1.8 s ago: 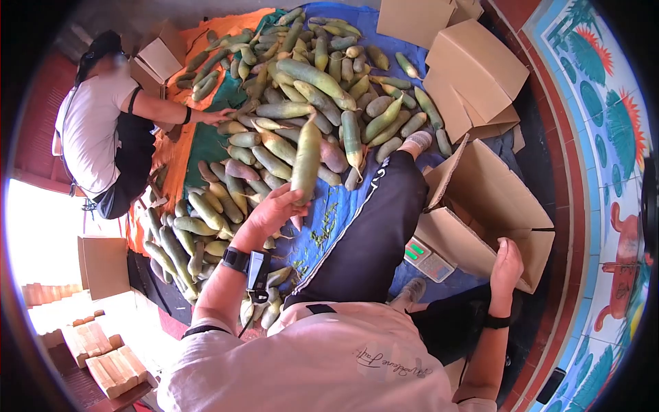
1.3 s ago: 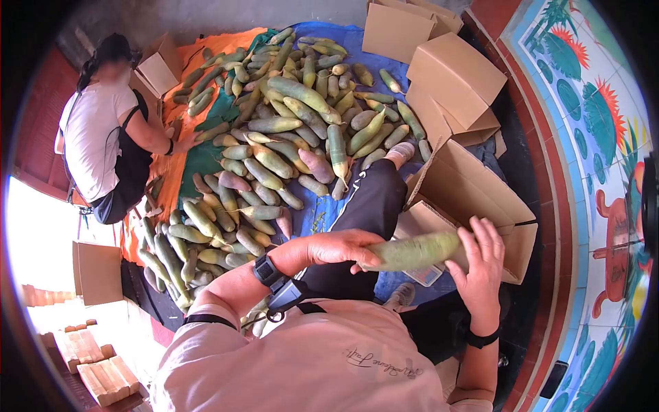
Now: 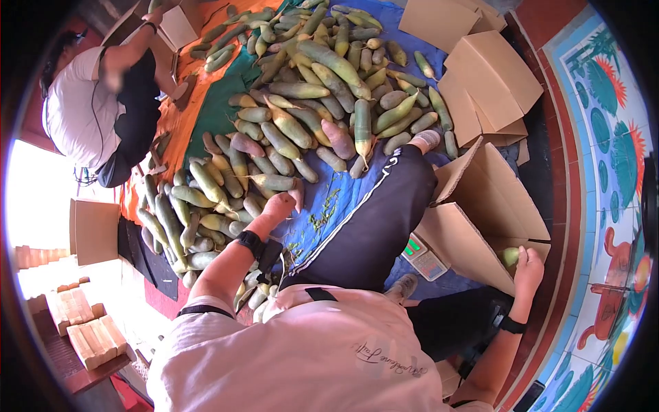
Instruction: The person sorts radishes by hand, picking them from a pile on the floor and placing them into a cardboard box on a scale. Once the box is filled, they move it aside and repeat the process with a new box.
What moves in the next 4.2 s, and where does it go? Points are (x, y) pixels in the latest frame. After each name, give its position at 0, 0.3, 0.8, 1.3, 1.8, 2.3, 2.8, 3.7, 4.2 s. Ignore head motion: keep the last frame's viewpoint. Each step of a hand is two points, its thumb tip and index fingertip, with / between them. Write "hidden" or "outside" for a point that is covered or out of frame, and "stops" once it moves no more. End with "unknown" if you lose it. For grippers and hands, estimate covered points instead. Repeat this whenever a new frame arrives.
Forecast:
green radish with long yellow root: (273, 182) (273, 182) (270, 180) (268, 186) (279, 183) (376, 151) (448, 255) (501, 246) hidden
left hand: (294, 203)/(294, 206) (272, 203)/(270, 197) (287, 193)/(289, 176) (286, 202)/(288, 196) (289, 195)/(290, 183) (335, 126)/(343, 111) (422, 221)/(428, 208) (245, 225)/(238, 221) (228, 188)/(224, 188)
right hand: (523, 248)/(524, 260) (516, 250)/(518, 260) (512, 249)/(506, 256) (513, 246)/(506, 252) (514, 248)/(507, 254) (509, 254)/(510, 249) (483, 282)/(478, 275) (519, 250)/(514, 258) (524, 264)/(524, 265)

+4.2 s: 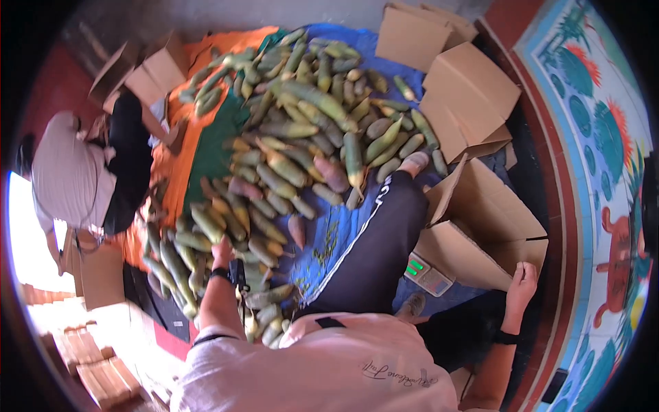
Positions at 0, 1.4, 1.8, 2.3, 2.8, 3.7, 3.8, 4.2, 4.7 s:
light green radish: (207, 224) (408, 208) (459, 284) (526, 256) (487, 244) (479, 236) stops
left hand: (230, 230)/(226, 231) (367, 240)/(374, 240) (433, 299)/(440, 284) (430, 237)/(435, 221) (429, 237)/(434, 223) (426, 233)/(436, 229) (426, 233)/(435, 229) (426, 232)/(436, 231) (355, 182)/(361, 180)
right hand: (524, 264)/(524, 265) (494, 281)/(504, 266) (510, 292)/(496, 282) (552, 277)/(550, 271) (514, 252)/(520, 252) (517, 252)/(517, 256) stops

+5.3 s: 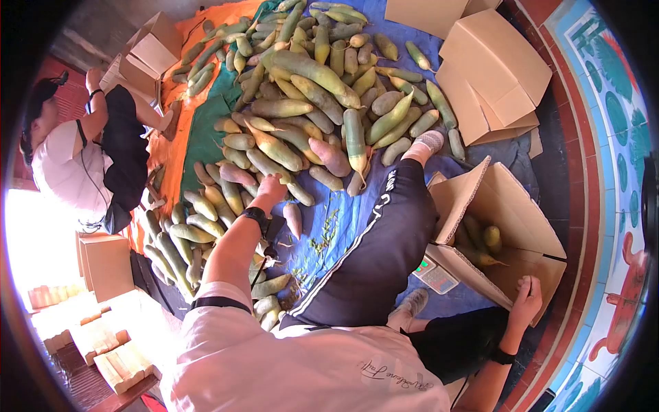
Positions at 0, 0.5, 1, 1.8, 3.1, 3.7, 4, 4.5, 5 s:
grey-green and yellow radish: (267, 165) (265, 161) (271, 169) (299, 205) (469, 282) (514, 267) (502, 250) (480, 245) (480, 245)
left hand: (284, 188)/(281, 176) (287, 184)/(288, 179) (293, 187)/(296, 182) (280, 194)/(279, 186) (424, 280)/(437, 252) (411, 259)/(424, 242) (408, 258)/(424, 247) (411, 256)/(426, 252) (403, 245)/(422, 252)
right hand: (529, 279)/(525, 279) (530, 278)/(525, 281) (531, 276)/(526, 279) (529, 282)/(527, 281) (484, 333)/(495, 312) (525, 286)/(536, 278) (526, 273)/(530, 266) (525, 275)/(525, 271) (525, 277)/(525, 273)

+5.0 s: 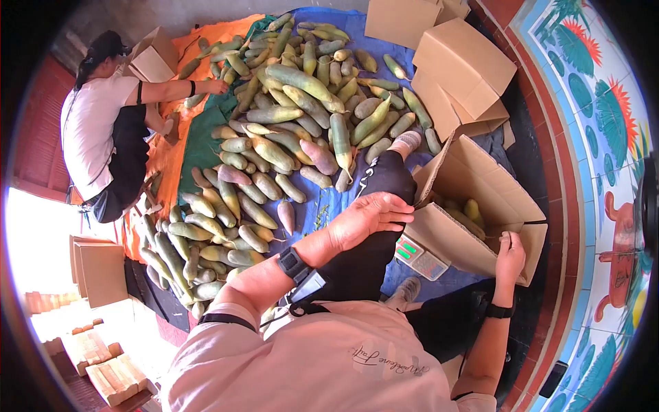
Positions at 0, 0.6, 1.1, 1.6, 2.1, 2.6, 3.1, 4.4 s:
thick dark green radish: (341, 140) (341, 140) (341, 140) (339, 140) (337, 155) (310, 201) (318, 180) (486, 217)
left hand: (387, 196)/(405, 204) (332, 174)/(336, 176) (347, 185)/(348, 177) (346, 183)/(345, 183) (333, 192)/(327, 194) (306, 190)/(309, 202) (297, 189)/(313, 221) (407, 226)/(411, 229)
right hand: (507, 235)/(507, 234) (508, 234)/(505, 235) (508, 234)/(504, 238) (509, 234)/(503, 237) (509, 233)/(505, 235) (509, 239)/(506, 239) (505, 238)/(503, 235) (507, 252)/(520, 222)

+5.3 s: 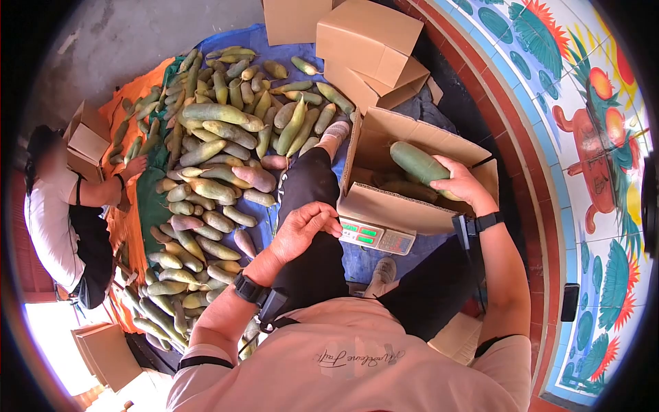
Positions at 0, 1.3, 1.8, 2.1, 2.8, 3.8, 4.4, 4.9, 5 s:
thick dark green radish: (422, 166) (409, 193) stops
small pink radish: hidden hidden (244, 242) (245, 242) (263, 264) (405, 192) hidden hidden hidden
left hand: (326, 213)/(336, 216) (252, 216)/(258, 220) (249, 253)/(237, 238) (248, 242)/(240, 227) (265, 259)/(249, 260) (377, 158)/(375, 158) (237, 202)/(240, 203) (250, 189)/(242, 178) (250, 184)/(244, 170)
right hand: (433, 186)/(432, 158) (445, 192)/(442, 192) (446, 192)/(441, 193) (444, 190)/(441, 193) (444, 193)/(442, 193) (444, 203)/(445, 202) (444, 195)/(443, 195) stops

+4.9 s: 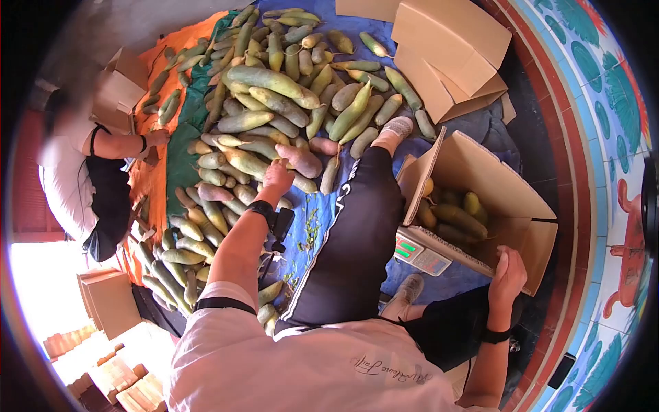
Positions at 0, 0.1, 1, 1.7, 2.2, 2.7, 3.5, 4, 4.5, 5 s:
large pink radish: (300, 161) (302, 161) (307, 190) (424, 180) hidden hidden hidden hidden hidden hidden
slim grey-green radish: hidden hidden hidden hidden hidden hidden hidden (253, 265) (262, 260) (335, 182)
left hand: (292, 174)/(286, 159) (293, 168)/(289, 150) (304, 187)/(298, 206) (394, 206)/(376, 197) (449, 220)/(450, 209) (268, 214)/(270, 215) (247, 265)/(240, 250) (243, 260)/(242, 252) (266, 263)/(252, 255) (318, 203)/(302, 187)

